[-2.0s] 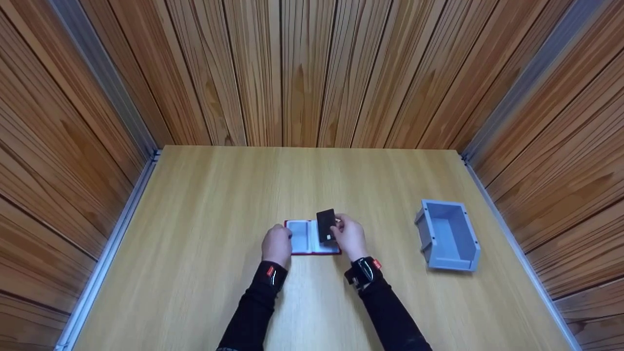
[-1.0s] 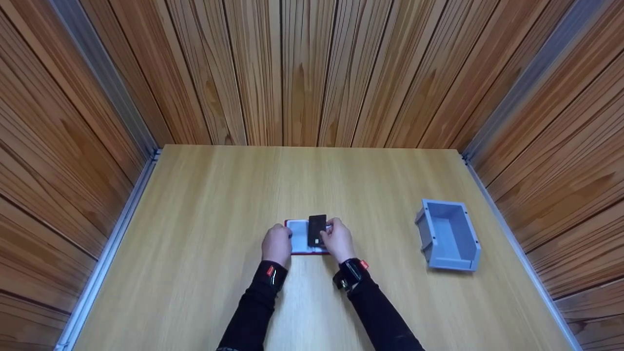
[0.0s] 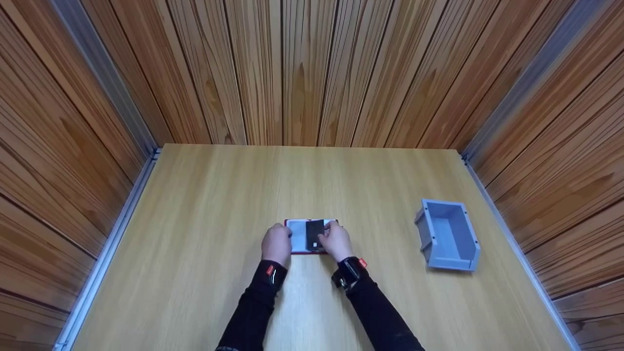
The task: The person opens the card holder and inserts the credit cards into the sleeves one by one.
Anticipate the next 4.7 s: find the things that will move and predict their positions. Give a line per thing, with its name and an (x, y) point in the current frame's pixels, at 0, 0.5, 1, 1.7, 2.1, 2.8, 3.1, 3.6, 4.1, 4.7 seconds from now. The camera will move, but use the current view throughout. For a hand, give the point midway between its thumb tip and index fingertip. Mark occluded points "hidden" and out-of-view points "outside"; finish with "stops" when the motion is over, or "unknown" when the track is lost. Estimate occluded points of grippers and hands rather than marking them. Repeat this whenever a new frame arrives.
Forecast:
black credit card: (315, 235) (315, 237) (312, 235) (306, 235) (300, 236) stops
right hand: (327, 233) (327, 234) (324, 232) (319, 234) (315, 235) (313, 235) (312, 236) (312, 237) (315, 235) (337, 224)

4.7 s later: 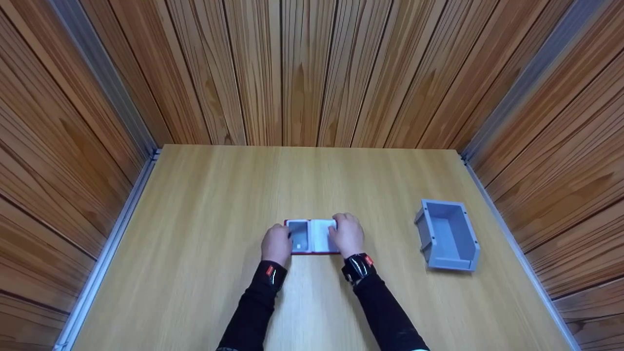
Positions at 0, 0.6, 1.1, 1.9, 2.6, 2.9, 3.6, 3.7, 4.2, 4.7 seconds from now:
red card holder: (312, 237) (312, 238) (312, 237) (312, 236) (313, 237) (313, 237) (314, 236) (316, 236) (322, 236) (326, 234)
left hand: (294, 239) (294, 239) (294, 238) (291, 238) (294, 240) (294, 240) (299, 232) (301, 230) (318, 227) (331, 229)

